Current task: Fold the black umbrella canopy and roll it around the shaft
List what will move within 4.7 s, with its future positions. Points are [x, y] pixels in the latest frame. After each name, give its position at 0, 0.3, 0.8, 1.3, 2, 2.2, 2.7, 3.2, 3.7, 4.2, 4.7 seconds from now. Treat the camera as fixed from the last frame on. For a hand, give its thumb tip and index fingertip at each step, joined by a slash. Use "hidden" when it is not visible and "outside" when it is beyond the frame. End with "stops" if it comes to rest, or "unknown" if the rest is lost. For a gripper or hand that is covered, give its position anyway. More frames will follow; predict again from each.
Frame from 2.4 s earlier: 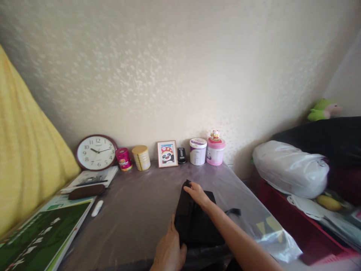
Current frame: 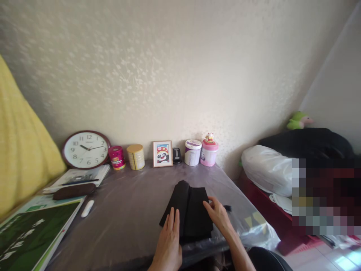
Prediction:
left hand: [171, 248]/[178, 212] [171, 249]/[178, 212] [171, 248]/[176, 213] [172, 243]/[173, 219] [173, 241]/[177, 215] [172, 244]/[178, 215] [171, 245]/[175, 213] [172, 241]/[175, 212] [173, 244]/[175, 211] [171, 246]/[175, 216] [171, 241]/[168, 222]
right hand: [205, 202]/[205, 200] [204, 203]/[204, 199] [187, 188]/[186, 187] [172, 194]/[172, 191] [166, 203]/[162, 203] [169, 204]/[166, 207] [176, 185]/[173, 186] [206, 199]/[207, 198] [199, 200]/[197, 201] [175, 188]/[175, 188] [169, 195]/[170, 191]

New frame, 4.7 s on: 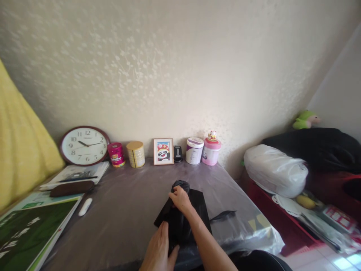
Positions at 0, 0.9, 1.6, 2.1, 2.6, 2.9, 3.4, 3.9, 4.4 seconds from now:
left hand: [171, 243]/[168, 223] [169, 244]/[180, 215] [170, 242]/[178, 212] [172, 241]/[175, 211] [171, 239]/[170, 210] [171, 238]/[172, 215] [166, 239]/[160, 215] [169, 246]/[175, 216] [166, 246]/[174, 214]
right hand: [170, 195]/[170, 190] [173, 195]/[169, 198] [207, 195]/[205, 196] [198, 201]/[198, 200] [177, 191]/[177, 190] [171, 194]/[173, 189] [169, 197]/[167, 197] [166, 201]/[163, 208] [168, 195]/[165, 199]

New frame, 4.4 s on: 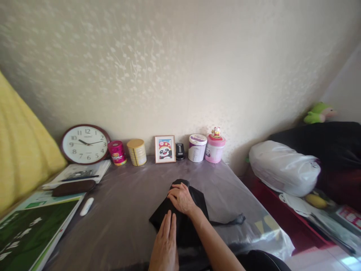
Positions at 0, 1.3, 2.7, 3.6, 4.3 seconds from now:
black folding umbrella: [180, 215] [179, 211] [180, 211] [176, 210] [175, 209]
left hand: [168, 248]/[176, 215] [171, 243]/[176, 215] [171, 245]/[174, 215] [171, 248]/[173, 218] [174, 241]/[180, 215]
right hand: [170, 195]/[166, 199] [206, 200]/[204, 205] [188, 186]/[187, 186] [175, 187]/[176, 185] [171, 191]/[168, 194]

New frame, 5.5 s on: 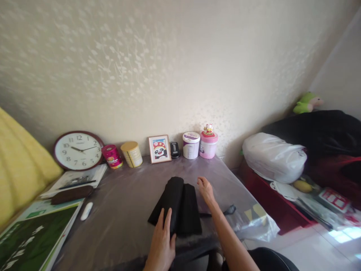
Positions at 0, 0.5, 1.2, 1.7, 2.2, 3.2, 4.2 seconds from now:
left hand: [169, 233]/[170, 209] [170, 232]/[170, 209] [170, 233]/[170, 209] [170, 234]/[169, 210] [170, 233]/[166, 218] [166, 238]/[172, 212] [165, 238]/[168, 209]
right hand: [199, 180]/[196, 178] [197, 191]/[194, 192] [183, 187]/[182, 190] [177, 184]/[177, 179] [169, 186]/[171, 182] [164, 199]/[159, 199] [194, 180]/[191, 178]

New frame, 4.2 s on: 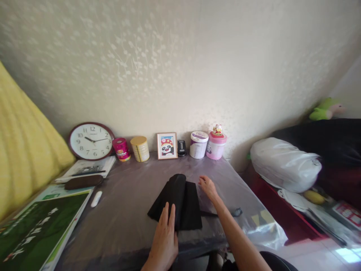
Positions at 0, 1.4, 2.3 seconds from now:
right hand: [200, 179]/[197, 178] [191, 198]/[183, 197] [193, 195]/[185, 190]

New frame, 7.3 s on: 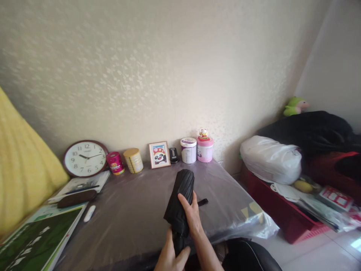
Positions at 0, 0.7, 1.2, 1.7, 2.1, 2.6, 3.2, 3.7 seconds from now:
left hand: [187, 243]/[177, 225] [185, 243]/[173, 217] [183, 247]/[172, 216] [181, 247]/[171, 214] [177, 246]/[168, 213] [174, 247]/[168, 214] [172, 247]/[166, 210] [168, 230]/[165, 203]
right hand: [182, 195]/[188, 187] [184, 194]/[183, 190] [184, 194]/[183, 191] [182, 196]/[181, 193] [180, 196]/[181, 194] [178, 196]/[182, 193] [177, 197]/[179, 195] [174, 200]/[180, 193]

